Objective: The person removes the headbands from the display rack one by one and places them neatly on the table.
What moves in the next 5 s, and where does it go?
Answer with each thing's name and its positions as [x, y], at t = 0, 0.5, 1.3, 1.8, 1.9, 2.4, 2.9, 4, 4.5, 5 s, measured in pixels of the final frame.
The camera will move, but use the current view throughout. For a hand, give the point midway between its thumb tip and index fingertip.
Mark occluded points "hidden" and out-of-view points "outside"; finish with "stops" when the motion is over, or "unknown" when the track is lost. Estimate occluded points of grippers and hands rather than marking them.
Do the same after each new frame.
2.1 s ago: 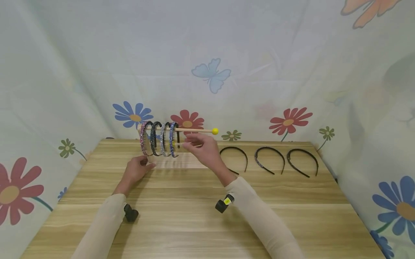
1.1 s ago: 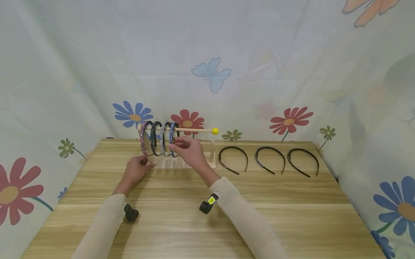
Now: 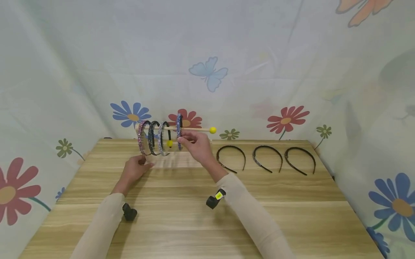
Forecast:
blue-purple beaded headband: [180, 131] [188, 126] [211, 122] [227, 122] [230, 122] [248, 127] [263, 133] [304, 155] [316, 170] [319, 182]
right hand: [175, 136] [184, 131] [206, 125] [220, 125] [223, 126] [240, 130] [252, 134] [291, 149] [300, 160] [302, 170]

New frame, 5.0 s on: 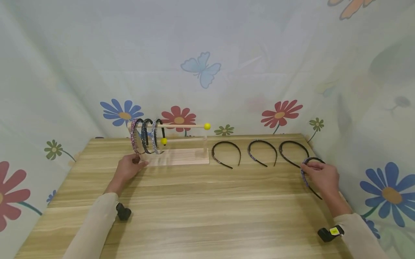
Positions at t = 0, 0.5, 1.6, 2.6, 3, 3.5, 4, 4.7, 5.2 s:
blue-purple beaded headband: [313, 175] [313, 182] [314, 185] stops
right hand: [296, 164] [295, 169] [295, 172] [268, 148] [244, 138] [211, 135] [180, 134] [157, 139] [152, 140]

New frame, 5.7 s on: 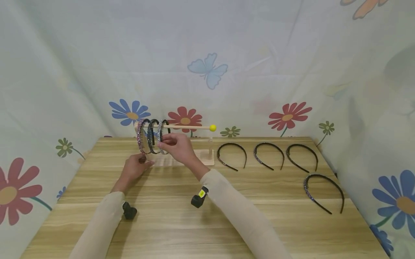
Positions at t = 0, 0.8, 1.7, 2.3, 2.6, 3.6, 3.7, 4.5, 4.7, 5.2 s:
silver beaded headband: [163, 136] [169, 132] [179, 125] [189, 122] [196, 119] [220, 121] [224, 122] [248, 133] [252, 137] [265, 151]
right hand: [157, 141] [165, 136] [175, 130] [184, 126] [191, 122] [213, 123] [215, 124] [236, 133] [241, 136] [250, 147]

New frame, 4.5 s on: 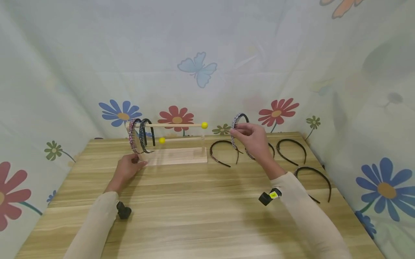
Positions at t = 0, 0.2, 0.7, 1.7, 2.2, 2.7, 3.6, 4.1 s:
silver beaded headband: [239, 129] [242, 133] [255, 147] [270, 168] [273, 175] [273, 179] stops
right hand: [227, 129] [232, 132] [242, 144] [253, 162] [256, 170] [254, 173] [255, 172] [249, 159]

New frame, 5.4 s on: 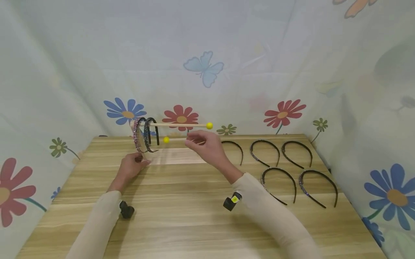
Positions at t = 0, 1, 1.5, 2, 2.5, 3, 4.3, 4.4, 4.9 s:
dark teal beaded headband: [150, 135] [150, 135] [150, 135] [150, 135] [149, 130] [153, 124] [186, 116] [189, 116] [200, 115]
right hand: [183, 139] [148, 138] [143, 138] [143, 139] [145, 134] [149, 128] [181, 120] [184, 119] [195, 118]

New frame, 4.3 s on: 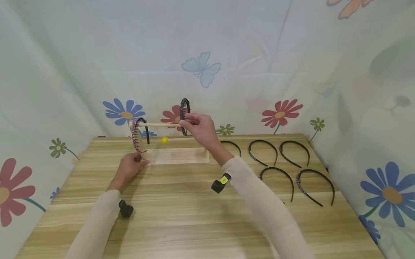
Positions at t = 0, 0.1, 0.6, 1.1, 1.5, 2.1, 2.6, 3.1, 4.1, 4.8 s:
dark teal beaded headband: [185, 117] [187, 117] [199, 115] [208, 117] [214, 119] [220, 130] [229, 141] [233, 154] [235, 174] [235, 182]
right hand: [179, 120] [181, 119] [193, 118] [200, 119] [205, 123] [209, 134] [215, 144] [217, 154] [217, 168] [217, 172]

